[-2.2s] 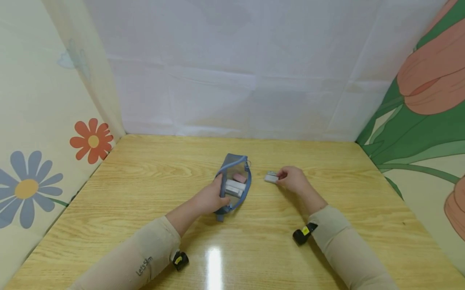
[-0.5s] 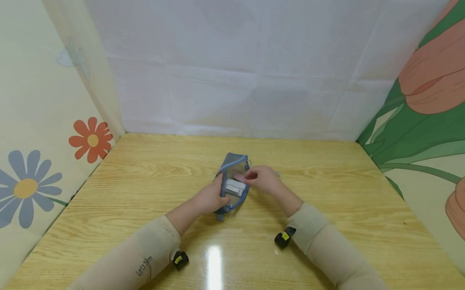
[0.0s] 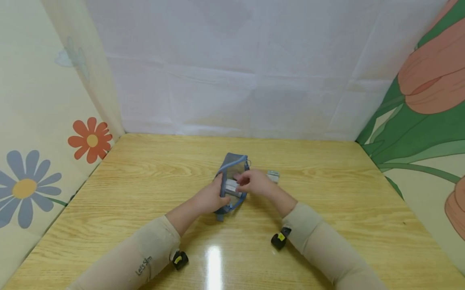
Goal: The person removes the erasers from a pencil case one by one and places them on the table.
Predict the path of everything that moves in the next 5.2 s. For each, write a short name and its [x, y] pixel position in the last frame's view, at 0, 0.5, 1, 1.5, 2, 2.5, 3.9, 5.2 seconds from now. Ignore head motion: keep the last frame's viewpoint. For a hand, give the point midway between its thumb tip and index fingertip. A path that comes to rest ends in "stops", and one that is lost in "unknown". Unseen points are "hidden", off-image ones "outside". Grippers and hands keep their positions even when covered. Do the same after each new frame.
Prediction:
small white eraser: [232, 188] [231, 188] [232, 188] [238, 186] [249, 179] [265, 170] [273, 167] [273, 169]
right hand: [229, 188] [227, 190] [229, 189] [233, 187] [246, 180] [260, 171] [270, 168] [270, 168]

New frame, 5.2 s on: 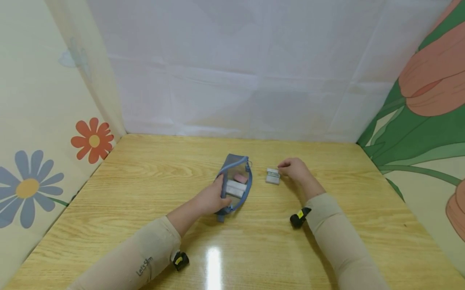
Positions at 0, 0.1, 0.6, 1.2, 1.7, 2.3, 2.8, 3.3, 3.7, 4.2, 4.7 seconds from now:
pink eraser: [240, 178] [240, 178] [240, 178] [240, 178] [240, 178] [240, 178] [240, 178] [242, 179] [243, 178] [246, 177] [260, 170]
right hand: [271, 169] [271, 167] [258, 167] [240, 176] [237, 178] [232, 180] [232, 181] [236, 181] [238, 179] [242, 176] [257, 169]

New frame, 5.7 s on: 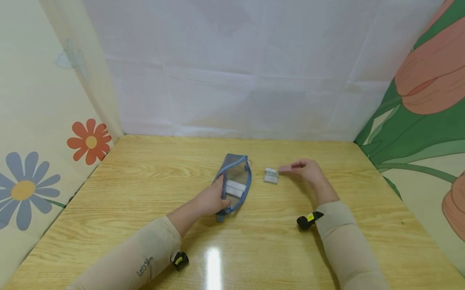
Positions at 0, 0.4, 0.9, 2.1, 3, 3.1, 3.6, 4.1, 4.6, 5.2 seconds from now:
right hand: [283, 168] [283, 171] [282, 171] [277, 167] [250, 172] [248, 172] [240, 179] [235, 184] stops

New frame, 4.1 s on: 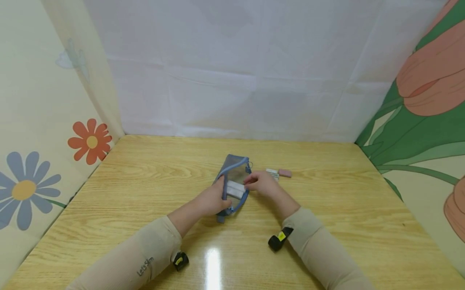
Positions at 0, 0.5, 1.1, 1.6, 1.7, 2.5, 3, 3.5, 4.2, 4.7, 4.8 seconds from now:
long white eraser: [236, 185] [237, 185] [236, 185] [237, 185] [238, 185] [244, 181] [258, 171] [276, 166] [289, 173] [289, 178] [289, 178]
right hand: [236, 185] [236, 186] [235, 188] [236, 188] [236, 188] [244, 180] [258, 171] [275, 167] [289, 173] [289, 178] [289, 178]

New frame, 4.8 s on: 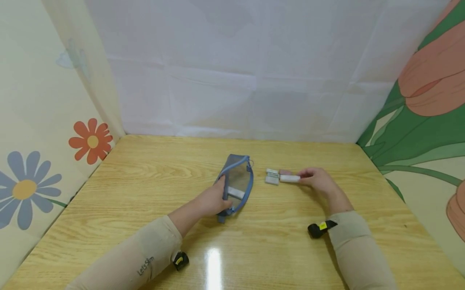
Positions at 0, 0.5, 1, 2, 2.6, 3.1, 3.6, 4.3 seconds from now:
right hand: [290, 178] [288, 179] [287, 179] [282, 172] [264, 173] [252, 174] [240, 182] [233, 191]

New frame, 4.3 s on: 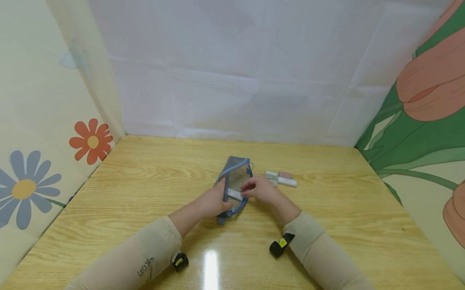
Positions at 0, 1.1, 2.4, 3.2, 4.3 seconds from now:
long white eraser: [235, 194] [237, 193] [263, 177] [287, 180] [287, 186]
right hand: [233, 192] [233, 195] [261, 176] [286, 180] [287, 186]

